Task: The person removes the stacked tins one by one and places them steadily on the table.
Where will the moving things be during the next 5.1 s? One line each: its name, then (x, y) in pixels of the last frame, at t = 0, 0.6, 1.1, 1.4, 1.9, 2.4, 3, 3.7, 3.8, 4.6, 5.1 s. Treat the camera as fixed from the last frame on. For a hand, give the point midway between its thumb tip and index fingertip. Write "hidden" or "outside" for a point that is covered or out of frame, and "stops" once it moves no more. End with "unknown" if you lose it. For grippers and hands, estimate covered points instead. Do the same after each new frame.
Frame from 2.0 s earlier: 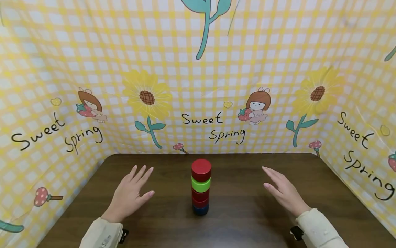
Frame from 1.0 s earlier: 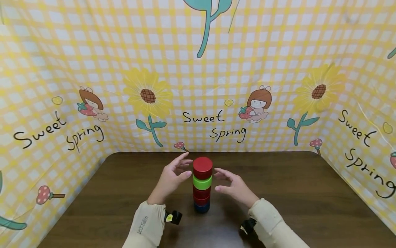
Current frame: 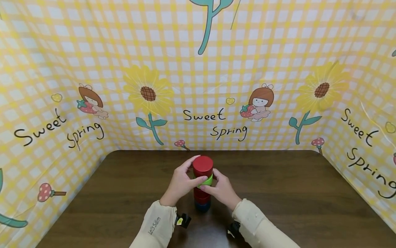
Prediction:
red round tin: (203, 166) (190, 162) (178, 167) (173, 173) (168, 184) (166, 193) (165, 200) (168, 203) stops
left hand: (197, 165) (184, 161) (173, 166) (169, 173) (163, 184) (161, 193) (159, 200) (162, 203) (162, 204) (159, 201) (164, 179)

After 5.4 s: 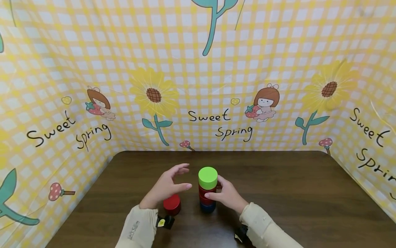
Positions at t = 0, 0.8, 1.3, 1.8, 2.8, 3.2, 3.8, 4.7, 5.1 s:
lime green round tin: (208, 178) (208, 177) (205, 176) (193, 176) (174, 180) (162, 186) (144, 190) (141, 198) (141, 200)
left hand: (184, 173) (202, 175) (199, 175) (188, 175) (169, 180) (158, 185) (141, 188) (136, 197) (137, 199)

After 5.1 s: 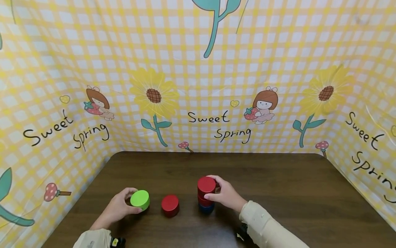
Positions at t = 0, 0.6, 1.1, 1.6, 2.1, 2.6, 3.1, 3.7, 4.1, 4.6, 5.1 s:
lime green round tin: (140, 200) (146, 203) (148, 203) stops
left hand: (135, 200) (140, 203) (142, 204) (142, 205) (140, 199) (148, 179) (173, 175) (196, 179) (201, 183) stops
right hand: (199, 184) (199, 184) (198, 184) (199, 184) (199, 184) (201, 186) (200, 191) stops

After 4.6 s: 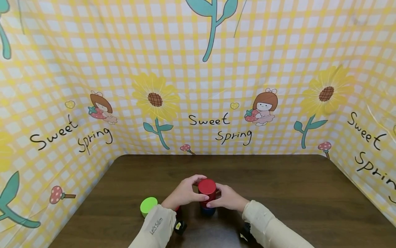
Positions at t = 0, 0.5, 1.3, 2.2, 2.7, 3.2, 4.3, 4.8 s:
red round tin: (207, 189) (207, 189) (193, 186) (149, 189) (133, 190) (119, 193) (114, 202) (117, 207)
left hand: (201, 186) (201, 186) (188, 184) (145, 187) (128, 188) (116, 189) (110, 197) (113, 203)

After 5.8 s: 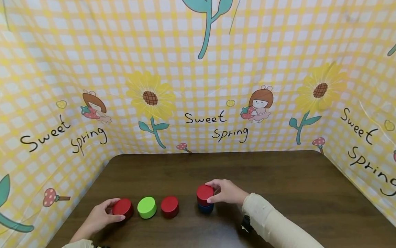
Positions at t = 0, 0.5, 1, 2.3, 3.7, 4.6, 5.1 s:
left hand: (117, 207) (119, 208) (118, 208) (109, 200) (156, 187) (189, 184) (195, 186)
right hand: (200, 191) (200, 191) (200, 191) (201, 190) (202, 201) stops

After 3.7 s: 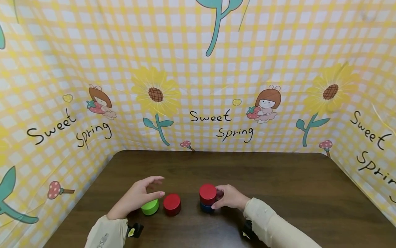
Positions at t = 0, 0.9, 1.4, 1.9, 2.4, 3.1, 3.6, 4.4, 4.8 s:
red round tin: (208, 194) (208, 194) (208, 194) (209, 193) (209, 193) (208, 194) (204, 192) (192, 192) (183, 194)
left hand: (159, 184) (193, 183) (198, 185) (202, 188) (203, 190) (204, 191) (200, 189) (188, 190) (179, 191)

